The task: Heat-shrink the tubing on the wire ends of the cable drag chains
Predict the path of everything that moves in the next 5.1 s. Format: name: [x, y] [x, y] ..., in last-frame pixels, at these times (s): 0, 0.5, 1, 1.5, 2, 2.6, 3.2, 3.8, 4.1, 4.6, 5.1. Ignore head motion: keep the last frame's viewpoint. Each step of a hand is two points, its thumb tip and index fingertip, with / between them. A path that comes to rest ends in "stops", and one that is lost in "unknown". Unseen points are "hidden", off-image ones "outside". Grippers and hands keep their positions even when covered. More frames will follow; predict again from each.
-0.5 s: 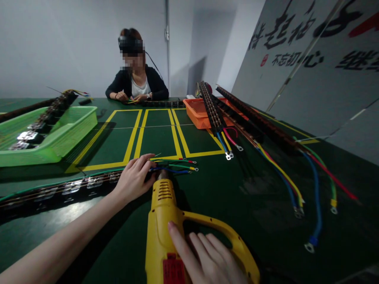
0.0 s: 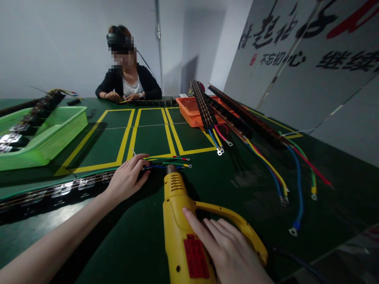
yellow heat gun: [184, 230] [196, 232] [155, 238] [169, 233] [199, 234] [177, 229] [160, 231] [201, 227] [202, 226] [182, 228] [169, 230]
black drag chain with colored wires and long green wire: [70, 192] [73, 190] [70, 192] [69, 193] [69, 193] [71, 193] [73, 190] [73, 189] [72, 189] [77, 187] [75, 190]
left hand: [148, 171]/[149, 166] [149, 172]/[149, 166] [149, 172]/[150, 167] [148, 172]/[149, 166] [149, 172]/[150, 166] [149, 173]/[149, 167] [149, 172]/[149, 166] [150, 173]/[150, 167] [152, 155]/[153, 151] [162, 160]/[160, 163] [162, 161]/[159, 163]
right hand: [209, 256]/[189, 211] [210, 268]/[201, 210] [164, 258]/[158, 214] outside/[171, 213] outside/[201, 210] outside/[178, 209] [168, 273]/[164, 213] outside/[204, 205] outside/[206, 205] [194, 272]/[187, 212] [173, 281]/[171, 215]

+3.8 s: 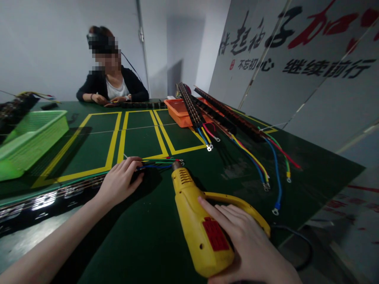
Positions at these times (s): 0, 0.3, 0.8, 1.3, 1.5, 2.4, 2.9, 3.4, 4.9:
yellow heat gun: [197, 219] [199, 218] [179, 222] [167, 226] [164, 224] [188, 216] [156, 229] [175, 219] [148, 230]
left hand: [144, 174]/[143, 168] [145, 156]/[145, 152] [155, 161]/[152, 164] [155, 161]/[152, 164] [154, 161]/[152, 165] [153, 154]/[149, 161] [151, 161]/[150, 158] [151, 162]/[149, 160] [150, 154]/[149, 157]
right hand: outside/[199, 198] outside/[201, 198] [194, 262]/[183, 205] [175, 274]/[168, 211] [165, 280]/[165, 210] outside/[192, 196] outside/[159, 211] outside/[177, 199] outside/[150, 212]

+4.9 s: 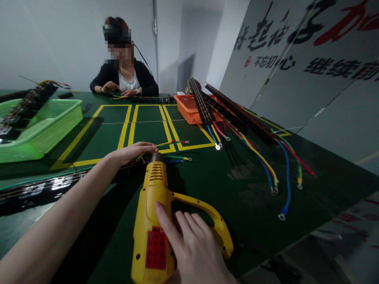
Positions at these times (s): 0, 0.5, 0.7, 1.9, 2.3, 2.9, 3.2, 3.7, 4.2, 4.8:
yellow heat gun: [155, 219] [189, 211] [192, 209] [160, 215] [185, 209] [183, 210] [162, 215] [167, 215] [186, 211] [151, 221]
black drag chain with colored wires and long green wire: [71, 184] [73, 183] [72, 184] [71, 183] [72, 183] [68, 181] [68, 181] [71, 182] [70, 182] [62, 186]
left hand: [158, 148]/[157, 151] [158, 148]/[157, 153] [158, 148]/[157, 153] [160, 146]/[157, 152] [160, 149]/[157, 154] [161, 145]/[157, 151] [161, 146]/[157, 153] [157, 153]/[153, 150] [150, 152]/[151, 154] [148, 148]/[147, 156]
right hand: outside/[157, 203] [180, 278]/[192, 193] [184, 272]/[197, 192] outside/[162, 198] [176, 279]/[189, 192] [172, 277]/[188, 193] outside/[165, 198] outside/[170, 197] [174, 278]/[190, 193] outside/[153, 202]

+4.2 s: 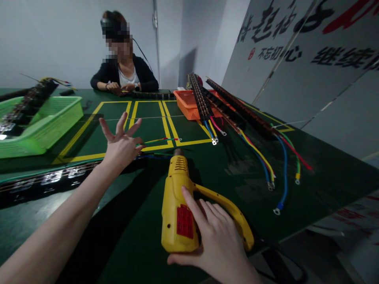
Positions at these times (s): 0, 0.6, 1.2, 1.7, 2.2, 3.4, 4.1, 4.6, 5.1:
yellow heat gun: [179, 204] [144, 212] [143, 210] [180, 198] [172, 202] [158, 202] [180, 195] [161, 200] [141, 210]
black drag chain with colored wires and long green wire: [68, 175] [61, 178] [57, 180] [61, 179] [65, 179] [66, 180] [66, 179] [64, 180] hidden
left hand: [146, 147]/[147, 149] [144, 143]/[144, 151] [138, 136]/[143, 149] [142, 137]/[147, 147] [150, 135]/[155, 148] [150, 143]/[156, 148] [147, 150]/[156, 149] [150, 139]/[157, 146] unknown
right hand: [166, 265]/[184, 187] [122, 283]/[147, 195] [124, 277]/[146, 193] [167, 253]/[186, 186] [156, 259]/[179, 187] [159, 252]/[182, 211] [180, 245]/[202, 209] [158, 248]/[185, 214] [139, 261]/[169, 219]

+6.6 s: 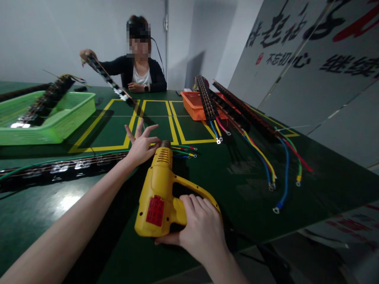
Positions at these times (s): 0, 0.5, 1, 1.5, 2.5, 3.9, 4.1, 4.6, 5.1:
yellow heat gun: [156, 192] [161, 194] [181, 190] [162, 189] [184, 183] [181, 188] [186, 186] [186, 186] [179, 190]
right hand: [151, 241]/[180, 205] [159, 239]/[183, 204] [181, 229]/[201, 204] [158, 234]/[183, 202] [183, 224]/[204, 197] [180, 233]/[201, 199] [185, 229]/[205, 198] [185, 227]/[203, 175] [170, 233]/[187, 172]

